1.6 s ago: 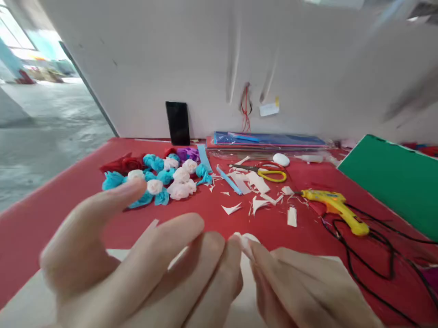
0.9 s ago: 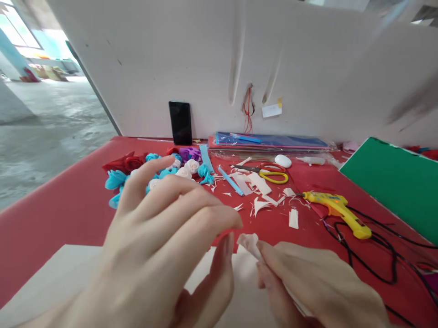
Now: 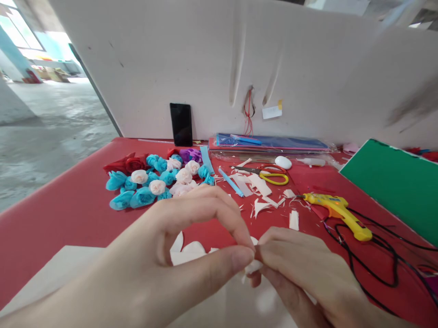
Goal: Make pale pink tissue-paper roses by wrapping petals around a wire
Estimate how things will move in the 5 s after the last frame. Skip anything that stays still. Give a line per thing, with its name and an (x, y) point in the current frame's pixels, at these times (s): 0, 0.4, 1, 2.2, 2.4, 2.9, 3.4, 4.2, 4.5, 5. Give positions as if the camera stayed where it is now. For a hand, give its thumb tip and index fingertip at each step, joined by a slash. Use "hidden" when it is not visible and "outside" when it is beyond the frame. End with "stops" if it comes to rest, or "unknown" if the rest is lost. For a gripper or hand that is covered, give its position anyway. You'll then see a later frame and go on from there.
pale pink paper rosebud on a wire: (253, 265) (248, 277) hidden (279, 282) (280, 279) (278, 262) (265, 249) (250, 240) (250, 238) (256, 227)
left hand: (246, 241)/(246, 260) (239, 228)/(245, 264) (241, 266)/(251, 308) (237, 254)/(286, 288) unknown
right hand: (275, 261)/(249, 288) (279, 270)/(258, 297) (240, 288)/(224, 270) (255, 253)/(249, 281) (255, 253)/(260, 289) (265, 255)/(245, 291) (251, 246)/(248, 296) (254, 246)/(243, 256) (252, 243)/(245, 258) (250, 241)/(249, 284)

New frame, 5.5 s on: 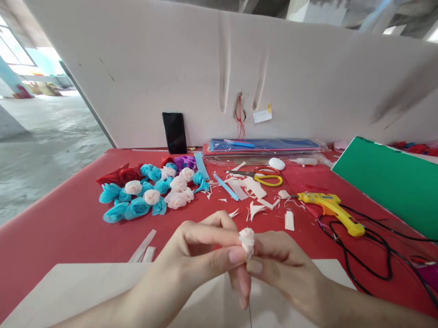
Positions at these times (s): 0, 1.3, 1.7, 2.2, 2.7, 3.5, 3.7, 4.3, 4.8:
pale pink paper rosebud on a wire: (247, 241) (247, 244) (248, 251) (247, 259) (248, 258) (246, 253) (246, 254) (246, 252) (250, 239)
left hand: (248, 245)/(261, 270) (248, 252)/(263, 277) (257, 254)/(260, 291) (258, 272)/(263, 297) (261, 274)/(262, 297) (259, 264)/(267, 296) (259, 265)/(268, 305) (257, 262)/(268, 308) (248, 241)/(263, 288)
right hand: (243, 262)/(252, 317) (237, 264)/(244, 317) (244, 277)/outside (251, 287)/outside (236, 279)/outside (238, 259)/(245, 309) (236, 262)/(243, 315) (234, 267)/(241, 327) (243, 258)/outside

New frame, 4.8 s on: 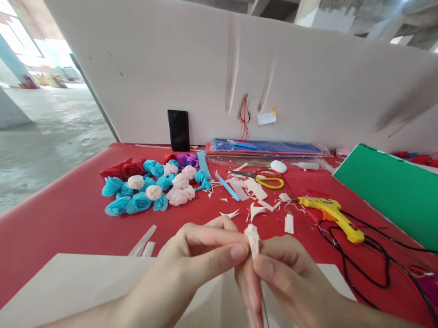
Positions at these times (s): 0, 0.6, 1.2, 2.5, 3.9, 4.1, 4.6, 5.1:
pale pink paper rosebud on a wire: (253, 238) (255, 265) (245, 244) (265, 280) (258, 232) (231, 236) (220, 246) (221, 248)
left hand: (251, 240)/(265, 287) (265, 263)/(259, 272) (249, 249)/(257, 266) (262, 279)/(274, 256) (213, 228)/(227, 235) (186, 242)/(202, 250) (184, 249)/(192, 251) (185, 249)/(191, 258)
right hand: (246, 256)/outside (260, 313)/outside (238, 254)/(236, 278) (265, 275)/(239, 268) (252, 243)/(244, 279) (228, 244)/(227, 275) (218, 256)/(219, 280) (219, 256)/(218, 280)

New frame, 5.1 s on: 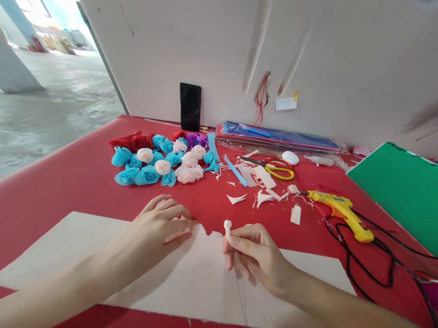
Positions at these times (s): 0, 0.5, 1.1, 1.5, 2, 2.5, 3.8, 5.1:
pale pink paper rosebud on a wire: (228, 228) (228, 228) (227, 228) (226, 228) (225, 229) (226, 229) (313, 265) (300, 215)
pale pink tissue-paper petal: (198, 230) (197, 231) (197, 228) (195, 228) (196, 229) (196, 227) (291, 235) (288, 209)
left hand: (191, 225)/(195, 234) (194, 224)/(197, 232) (196, 228)/(200, 216) (196, 225)/(202, 214) (197, 228)/(204, 216) (196, 220)/(199, 207) (255, 222)/(316, 230) (263, 223)/(301, 247)
right hand: (226, 236)/(224, 257) (226, 237)/(224, 260) (225, 236)/(222, 257) (225, 238)/(221, 257) (224, 239)/(220, 258) (224, 239)/(222, 258) (330, 272)/(284, 252) (290, 212)/(278, 245)

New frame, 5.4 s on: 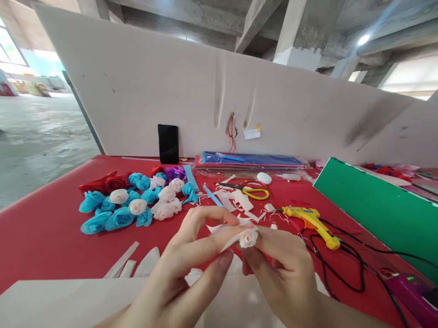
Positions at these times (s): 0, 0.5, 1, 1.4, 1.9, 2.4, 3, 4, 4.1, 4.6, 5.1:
pale pink paper rosebud on a wire: (248, 239) (241, 245) (230, 243) (228, 253) (217, 234) (226, 244) (229, 246) (229, 242) (228, 243) (225, 264) (229, 283)
pale pink tissue-paper petal: (237, 236) (231, 239) (221, 239) (218, 249) (228, 237) (238, 257) (221, 257) (222, 264) (221, 266) (220, 284) (220, 297)
left hand: (224, 249)/(258, 260) (232, 256)/(259, 259) (225, 244)/(236, 275) (230, 252)/(241, 286) (225, 240)/(241, 273) (231, 259)/(239, 287) (236, 257)/(239, 291) (220, 222)/(232, 250) (223, 228)/(235, 253) (225, 245)/(222, 268) (228, 247)/(226, 274)
right hand: (239, 237)/(243, 276) (235, 237)/(240, 220) (231, 242)/(234, 247) (229, 254)/(232, 255) (246, 256)/(236, 262) (238, 258)/(236, 262) (231, 280)/(234, 251) (221, 272)/(227, 270) (221, 274)/(227, 268) (225, 295)/(231, 291) (241, 324)/(239, 299)

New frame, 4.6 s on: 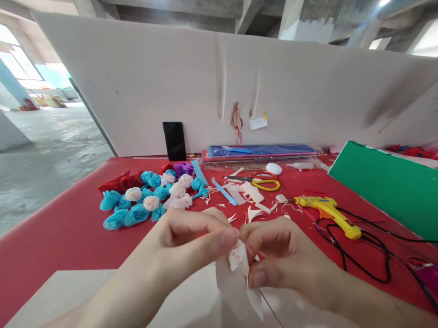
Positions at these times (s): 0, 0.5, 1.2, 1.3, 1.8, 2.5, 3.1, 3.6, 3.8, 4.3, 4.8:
pale pink paper rosebud on a wire: (237, 258) (242, 278) (241, 287) (241, 291) (230, 275) (227, 276) (227, 296) (241, 316) (247, 310) (242, 303) (236, 288)
pale pink tissue-paper petal: (233, 278) (234, 291) (238, 301) (238, 304) (232, 285) (222, 275) (220, 296) (235, 296) (238, 294) (234, 295) (230, 297)
left hand: (236, 239)/(234, 262) (240, 241)/(239, 268) (247, 265)/(249, 283) (248, 265)/(245, 281) (239, 290)/(247, 284) (232, 279)/(253, 280) (251, 315)/(258, 303) (239, 230)/(242, 269) (245, 256)/(248, 291) (252, 256)/(243, 298) (240, 250)/(242, 292)
right hand: (238, 290)/(245, 286) (257, 320)/(253, 293) outside/(247, 295) outside/(250, 299) (254, 317)/(253, 293) outside/(254, 298) outside/(232, 322) outside outside/(252, 319) outside/(253, 323) (239, 314)/(245, 312)

